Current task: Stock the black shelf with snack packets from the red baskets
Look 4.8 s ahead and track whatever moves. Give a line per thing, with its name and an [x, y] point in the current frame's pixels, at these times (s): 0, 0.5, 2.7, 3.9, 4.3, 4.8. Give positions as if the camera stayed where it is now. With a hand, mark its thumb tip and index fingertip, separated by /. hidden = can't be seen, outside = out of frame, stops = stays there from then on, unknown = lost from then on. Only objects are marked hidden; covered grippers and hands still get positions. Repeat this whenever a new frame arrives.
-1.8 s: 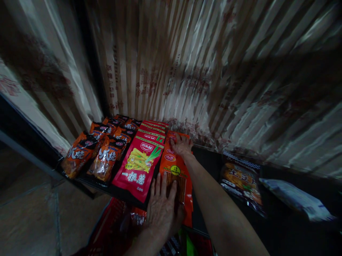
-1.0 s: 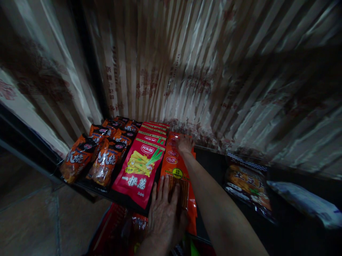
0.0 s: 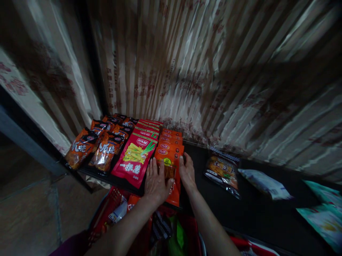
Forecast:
left hand: [169, 180]/[161, 161] [168, 158]/[159, 148] [166, 147]/[161, 139] [170, 183]/[161, 166] [169, 182]/[160, 166] [172, 182]/[164, 164]
right hand: [182, 156]/[184, 152] [182, 152]/[183, 149] [180, 149]/[186, 145] [180, 164]/[182, 159] [179, 163]/[181, 157] [183, 164]/[186, 157]

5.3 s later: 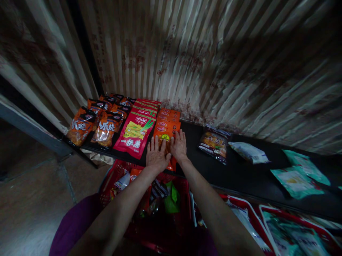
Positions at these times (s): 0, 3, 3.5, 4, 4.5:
orange spicy-strip snack packet: hidden hidden hidden [147, 195] [147, 219]

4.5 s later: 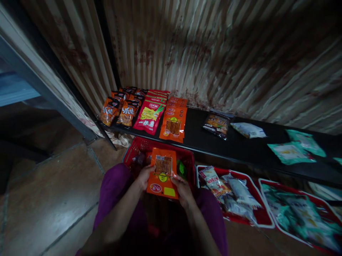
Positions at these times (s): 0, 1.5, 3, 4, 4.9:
orange spicy-strip snack packet: [163, 172] [173, 165] [174, 199] [178, 191] [174, 190]
left hand: [157, 167]/[160, 164] [156, 177]/[153, 166] [161, 166]/[163, 165] [164, 184]/[167, 180] [161, 177]/[161, 171]
right hand: [170, 177]/[170, 175] [218, 192]/[210, 173] [195, 199]/[187, 192] [199, 174]/[199, 169] [193, 181]/[197, 175]

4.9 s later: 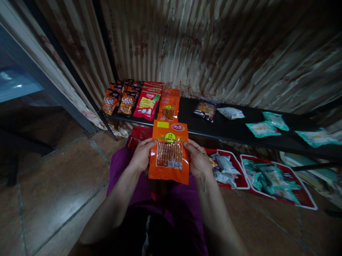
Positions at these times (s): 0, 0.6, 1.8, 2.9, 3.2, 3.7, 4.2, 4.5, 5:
orange spicy-strip snack packet: [169, 151] [171, 146] [167, 138] [174, 138] [174, 140] [176, 148] [171, 155] [171, 153] [173, 152]
left hand: [160, 142]/[160, 140] [161, 159]/[165, 142] [161, 157]/[161, 135] [172, 168]/[174, 142] [177, 170]/[177, 145] [161, 140]/[162, 133] [162, 128]/[161, 129] [161, 128]/[161, 129] [163, 141]/[164, 141]
right hand: [183, 144]/[187, 141] [184, 138]/[186, 134] [177, 151]/[181, 134] [168, 149]/[169, 139] [177, 145]/[171, 144] [183, 148]/[180, 145] [180, 154]/[176, 151] [179, 153]/[176, 151] [181, 150]/[178, 148]

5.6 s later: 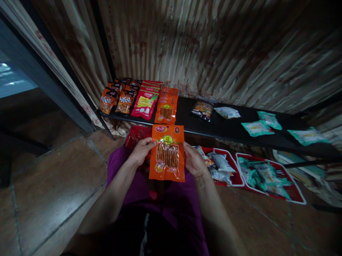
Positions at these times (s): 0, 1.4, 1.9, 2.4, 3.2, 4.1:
orange spicy-strip snack packet: [168, 152] [170, 152] [171, 149] [166, 140] [169, 141] [169, 140]
left hand: [159, 143]/[159, 143] [158, 150]/[157, 150] [159, 156]/[161, 153] [156, 149]/[157, 144] [157, 149]/[158, 144] [160, 149]/[160, 143]
right hand: [182, 144]/[180, 143] [181, 136]/[181, 133] [181, 136]/[181, 133] [182, 145]/[180, 146] [180, 159]/[184, 155] [180, 162]/[181, 158]

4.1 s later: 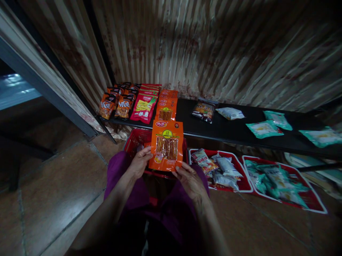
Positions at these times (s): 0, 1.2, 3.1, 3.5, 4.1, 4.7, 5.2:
orange spicy-strip snack packet: [167, 146] [164, 138] [167, 114] stops
left hand: [157, 155]/[157, 149] [156, 143]/[157, 138] [157, 119]/[159, 115] [156, 120]/[158, 116] [161, 120]/[162, 118] [166, 123]/[162, 117] [166, 123]/[163, 117]
right hand: [177, 168]/[180, 165] [172, 150]/[174, 149] unknown

